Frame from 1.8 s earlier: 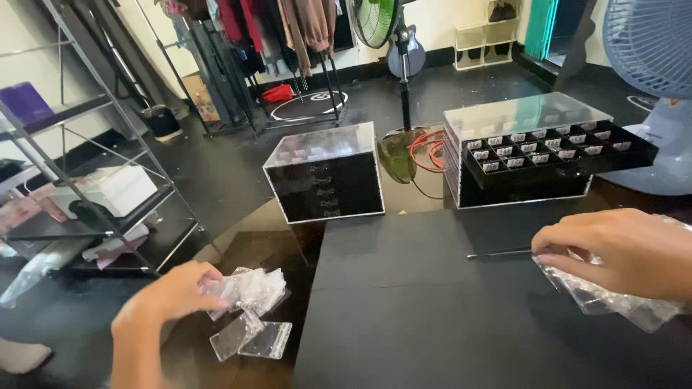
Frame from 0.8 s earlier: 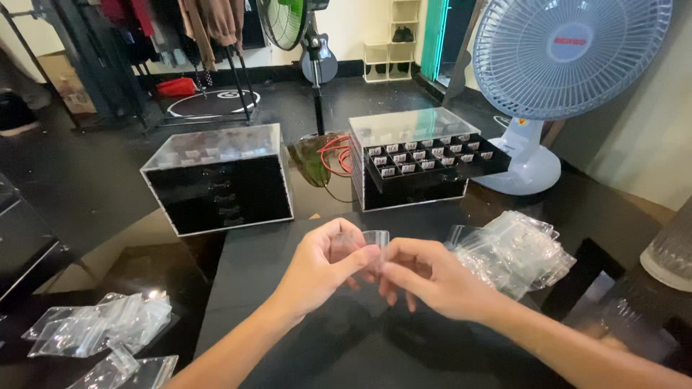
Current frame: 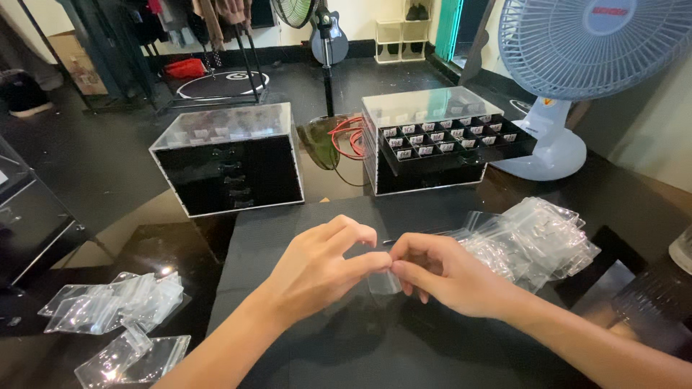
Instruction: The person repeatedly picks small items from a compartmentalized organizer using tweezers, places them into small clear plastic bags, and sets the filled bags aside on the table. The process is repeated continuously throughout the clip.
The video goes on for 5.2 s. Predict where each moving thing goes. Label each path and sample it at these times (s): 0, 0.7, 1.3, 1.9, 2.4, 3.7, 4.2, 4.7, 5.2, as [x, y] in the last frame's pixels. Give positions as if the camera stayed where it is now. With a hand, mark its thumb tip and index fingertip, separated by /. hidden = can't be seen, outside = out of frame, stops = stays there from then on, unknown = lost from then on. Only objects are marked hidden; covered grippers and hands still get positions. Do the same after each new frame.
metal tweezers: [390, 241] [398, 241] [402, 241] [520, 117] [516, 123] stops
small clear zip bag: [384, 277] [378, 270] [361, 258] [364, 266] stops
left hand: [366, 250]/[381, 263] [403, 302]/[390, 245] [384, 267]/[371, 241] [386, 274]/[376, 251] stops
right hand: [392, 268]/[392, 276] [392, 270]/[396, 275] [414, 244]/[408, 235] [524, 114]/[527, 120] [504, 128]/[504, 133] [511, 123]/[511, 130] [506, 129]/[506, 133] [518, 123]/[517, 129] [506, 129]/[505, 134]

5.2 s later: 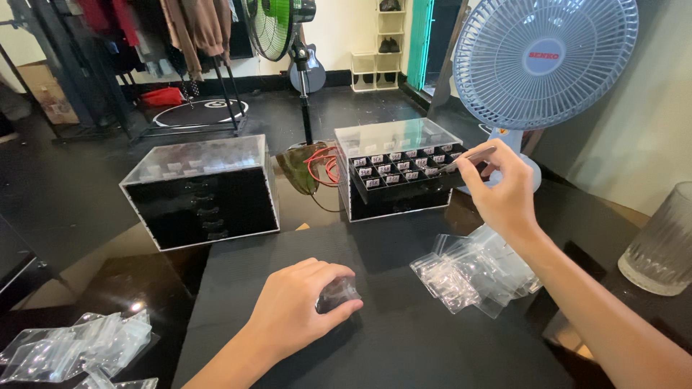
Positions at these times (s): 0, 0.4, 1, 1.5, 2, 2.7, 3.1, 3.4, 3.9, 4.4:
metal tweezers: [466, 161] [466, 160] [466, 160] [471, 154] [445, 176] [373, 261] [360, 259] stops
small clear zip bag: [337, 294] [338, 293] [339, 294] [337, 287] [334, 281] [333, 295] [334, 286] [347, 298] [356, 298] [358, 302]
left hand: [358, 303]/[350, 280] [358, 304]/[350, 281] [358, 306]/[351, 281] [355, 299]/[348, 276] [358, 291]/[345, 266] [358, 300]/[324, 282] [335, 268]/[339, 287] [350, 277]/[353, 303] [349, 279]/[358, 287] [352, 283]/[359, 295]
right hand: [462, 160]/[461, 165] [460, 160]/[460, 165] [462, 159]/[460, 165] [471, 152]/[473, 160] [450, 168]/[457, 170] [390, 262]/[374, 259] [367, 264]/[360, 258] [361, 272]/[362, 277] [362, 273]/[366, 280] [367, 278]/[369, 285]

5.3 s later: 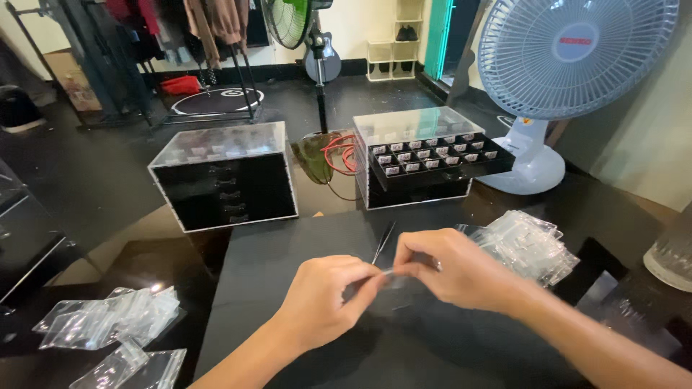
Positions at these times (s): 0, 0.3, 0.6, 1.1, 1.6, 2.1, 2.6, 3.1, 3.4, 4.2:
small clear zip bag: [389, 285] [476, 240] [508, 229] hidden hidden hidden hidden hidden hidden hidden
small clear zip bag: hidden hidden hidden [57, 331] [68, 328] [361, 271] [368, 289] [365, 280] [364, 281] [344, 265]
left hand: [383, 280]/[380, 288] [296, 262]/[296, 257] [83, 283]/[105, 273] [73, 338]/[84, 316] [57, 312]/[77, 319] [356, 253]/[359, 262] [359, 272]/[370, 281] [386, 298]/[374, 261] [378, 284]/[369, 260] [359, 271]/[349, 252]
right hand: [407, 267]/[407, 275] [480, 228]/[475, 229] [492, 227]/[482, 213] [470, 216]/[464, 220] [455, 230]/[450, 231] [386, 263]/[383, 274] [377, 280]/[384, 293] [377, 280]/[383, 281] [382, 273]/[386, 274] [407, 223]/[403, 226]

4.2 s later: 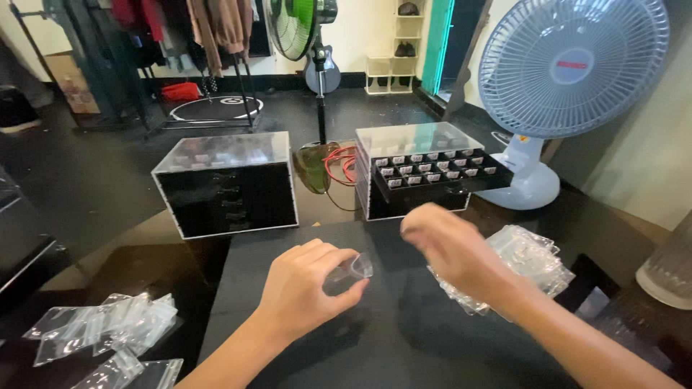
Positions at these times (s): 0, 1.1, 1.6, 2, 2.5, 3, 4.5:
metal tweezers: hidden [487, 166] [496, 163] [454, 188] [412, 230] [402, 276] [387, 276]
small clear zip bag: [349, 273] [356, 283] [355, 282] [356, 272] [359, 281] [357, 283] [383, 301]
left hand: [364, 280]/[354, 261] [369, 290]/[362, 276] [369, 291]/[363, 274] [371, 282]/[365, 263] [379, 290]/[355, 279] [361, 261]/[360, 281] [371, 282]/[373, 298]
right hand: [413, 234]/[408, 236] [478, 171]/[484, 167] [496, 163]/[501, 164] [468, 181]/[474, 181] [413, 237]/[414, 230] [387, 274]/[386, 270] [385, 280]/[386, 286]

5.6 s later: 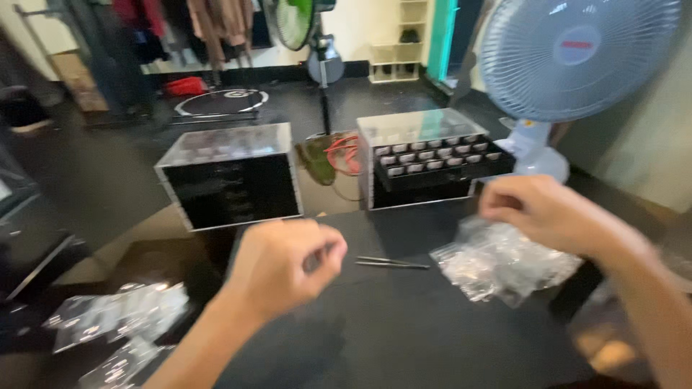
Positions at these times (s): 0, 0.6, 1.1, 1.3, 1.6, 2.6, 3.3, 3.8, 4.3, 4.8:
metal tweezers: [391, 264] [391, 264] [391, 264] [391, 264] [391, 264] [391, 264] [397, 263] [400, 263] [403, 222] [520, 128]
small clear zip bag: hidden [81, 322] [79, 321] [80, 320] [175, 276] [380, 284] [377, 281] [364, 270] [362, 265] [368, 274]
left hand: [340, 250]/[339, 254] [72, 309]/[108, 291] [76, 317]/[93, 303] [79, 316]/[79, 317] [161, 274]/[166, 277] [372, 272]/[377, 279] [403, 307]/[387, 257] [376, 283]/[375, 252] [380, 275]/[370, 248] [384, 286]/[378, 259]
right hand: [487, 215]/[495, 220] [469, 222]/[463, 223] [454, 234]/[454, 238] [451, 236]/[449, 240] [427, 239]/[420, 238] [387, 282]/[393, 290] [394, 281]/[388, 285] [401, 253]/[398, 252] [420, 227]/[419, 230] [544, 118]/[551, 125]

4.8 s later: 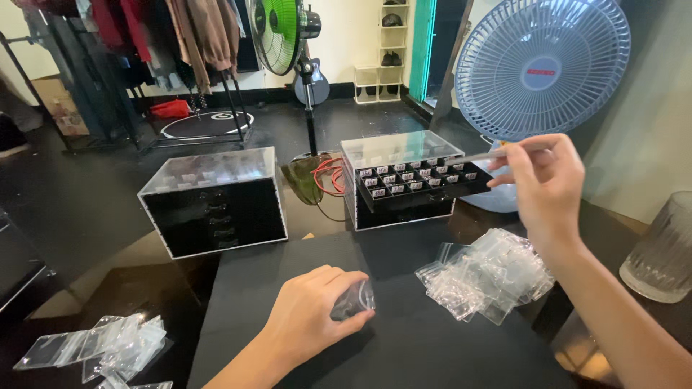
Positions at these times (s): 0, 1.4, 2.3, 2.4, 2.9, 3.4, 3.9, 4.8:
metal tweezers: [491, 155] [463, 172] [466, 172] [465, 172] [470, 167] [465, 172] [469, 168] [465, 164]
right hand: [511, 145]/[518, 151] [463, 172]/[464, 173] [464, 173]/[465, 174] [464, 170]/[464, 174] [471, 165]/[473, 167] [461, 171]/[462, 175] [471, 165]/[475, 167] [470, 161]/[469, 165]

